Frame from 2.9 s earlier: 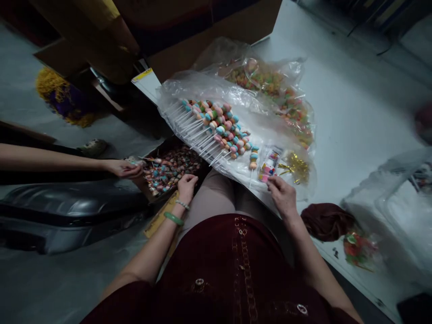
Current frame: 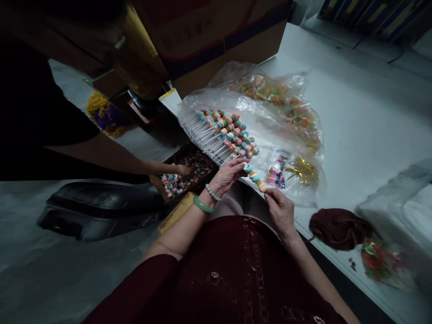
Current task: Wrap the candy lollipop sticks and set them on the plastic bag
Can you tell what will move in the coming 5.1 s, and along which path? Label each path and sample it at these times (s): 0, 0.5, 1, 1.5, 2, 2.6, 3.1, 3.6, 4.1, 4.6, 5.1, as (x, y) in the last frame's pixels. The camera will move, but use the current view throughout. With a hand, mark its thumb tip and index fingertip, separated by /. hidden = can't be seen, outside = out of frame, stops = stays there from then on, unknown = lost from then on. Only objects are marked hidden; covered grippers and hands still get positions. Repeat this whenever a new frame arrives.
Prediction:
pastel candy lollipop stick: (256, 179) (255, 181) (249, 182) (248, 182) (245, 180) (249, 182) (299, 189) (294, 192) (290, 168) outside (374, 206)
clear printed candy wrapper: hidden hidden hidden hidden hidden hidden (276, 169) (270, 165) (278, 171) (364, 218) (335, 223)
left hand: (247, 165)/(248, 162) (251, 171)/(254, 167) (244, 165)/(247, 167) (245, 167)/(247, 171) (244, 168)/(247, 169) (246, 166)/(251, 170) (276, 173)/(269, 174) (264, 160)/(262, 166) (279, 181)/(274, 184) (323, 236)/(326, 232) (331, 233)/(324, 231)
right hand: (266, 195)/(263, 195) (264, 195)/(260, 194) (254, 195)/(255, 195) (251, 195)/(252, 194) (247, 195)/(250, 194) (248, 194)/(250, 196) (289, 199)/(292, 203) (288, 202)/(288, 203) (280, 177)/(279, 177) (371, 208)/(376, 211) unknown

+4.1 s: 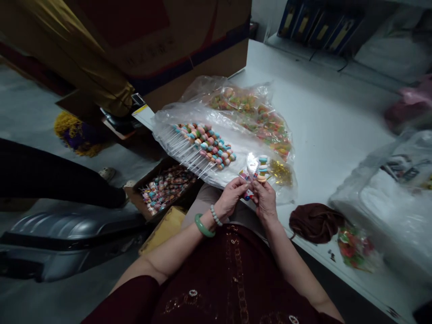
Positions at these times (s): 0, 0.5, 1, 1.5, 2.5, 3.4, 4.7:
pastel candy lollipop stick: (263, 171) (376, 196) (334, 198) (300, 200) (244, 192) (255, 193) (244, 204)
clear printed candy wrapper: (252, 176) (329, 211) (306, 219) (286, 226) (226, 205) (235, 194) (222, 187)
left hand: (252, 185)/(249, 189) (300, 233)/(303, 229) (310, 229)/(305, 227) (287, 223)/(283, 216) (228, 202)/(232, 200) (249, 203)/(246, 198) (214, 181)/(217, 185)
right hand: (254, 181)/(254, 180) (332, 201)/(338, 202) unknown

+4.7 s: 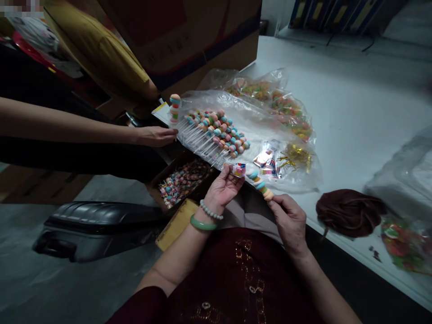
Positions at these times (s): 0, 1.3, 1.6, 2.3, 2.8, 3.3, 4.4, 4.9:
pastel candy lollipop stick: (261, 186) (255, 189) (249, 185) (250, 178) (246, 180) stops
clear printed candy wrapper: (236, 170) (243, 175) (242, 175) (247, 172) (240, 175) (238, 175) (239, 177) (244, 178)
left hand: (228, 165)/(231, 167) (247, 173)/(247, 179) (245, 173)/(246, 181) (244, 171)/(247, 176) (236, 168)/(234, 175) (233, 168)/(229, 177) (240, 170)/(242, 175) (250, 178)/(250, 181)
right hand: (270, 200)/(268, 201) (265, 202)/(262, 204) (256, 196)/(257, 200) (258, 192)/(256, 195) (260, 194)/(254, 194) (262, 193)/(255, 192) (254, 196)/(254, 199) (254, 194)/(251, 195)

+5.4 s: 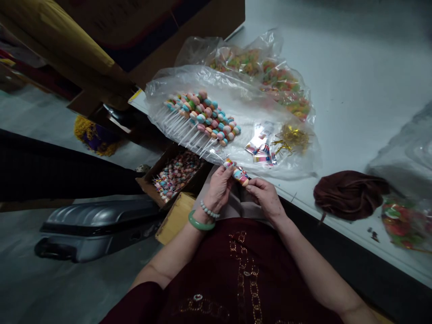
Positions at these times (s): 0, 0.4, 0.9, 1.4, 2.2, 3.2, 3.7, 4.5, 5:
pastel candy lollipop stick: (239, 176) (242, 175) (237, 171) (235, 171) (239, 166) (230, 167) (231, 169) (231, 171) (240, 165)
clear printed candy wrapper: (236, 172) (241, 174) (236, 170) (234, 169) (239, 167) (231, 168) (231, 169) (230, 170) (240, 163)
left hand: (236, 165)/(235, 164) (244, 170)/(244, 170) (235, 164)/(238, 169) (237, 165)/(237, 170) (254, 182)/(252, 183) (242, 172)/(246, 173) (245, 174)/(250, 172) (242, 171)/(247, 173) (250, 182)/(251, 189)
right hand: (245, 186)/(245, 187) (249, 182)/(252, 190) (246, 186)/(244, 190) (246, 183)/(244, 187) (253, 184)/(248, 172) (239, 188)/(242, 187) (245, 178)/(244, 186) (243, 183)/(241, 189) (252, 181)/(254, 176)

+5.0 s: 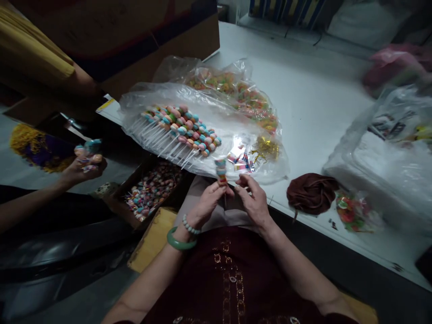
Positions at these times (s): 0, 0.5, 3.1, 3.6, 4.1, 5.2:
pastel candy lollipop stick: (221, 174) (237, 170) (209, 159) (223, 170) (235, 177) hidden
clear printed candy wrapper: (221, 172) (238, 169) (210, 158) (223, 169) (235, 175) hidden
left hand: (232, 189)/(233, 196) (230, 186)/(231, 190) (207, 173)/(207, 177) (226, 184)/(223, 192) (233, 190)/(228, 197) (217, 221)/(211, 218)
right hand: (234, 187)/(235, 183) (230, 166)/(234, 163) unknown

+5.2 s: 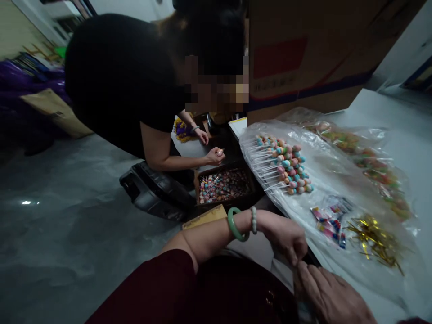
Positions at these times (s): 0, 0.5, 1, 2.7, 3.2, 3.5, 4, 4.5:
left hand: (300, 269)/(299, 262) (315, 228)/(319, 244) (282, 270)/(280, 265) (294, 241)/(293, 236) (295, 250)/(290, 245) (294, 249)/(288, 242) (286, 232)/(289, 234) (283, 234)/(293, 234)

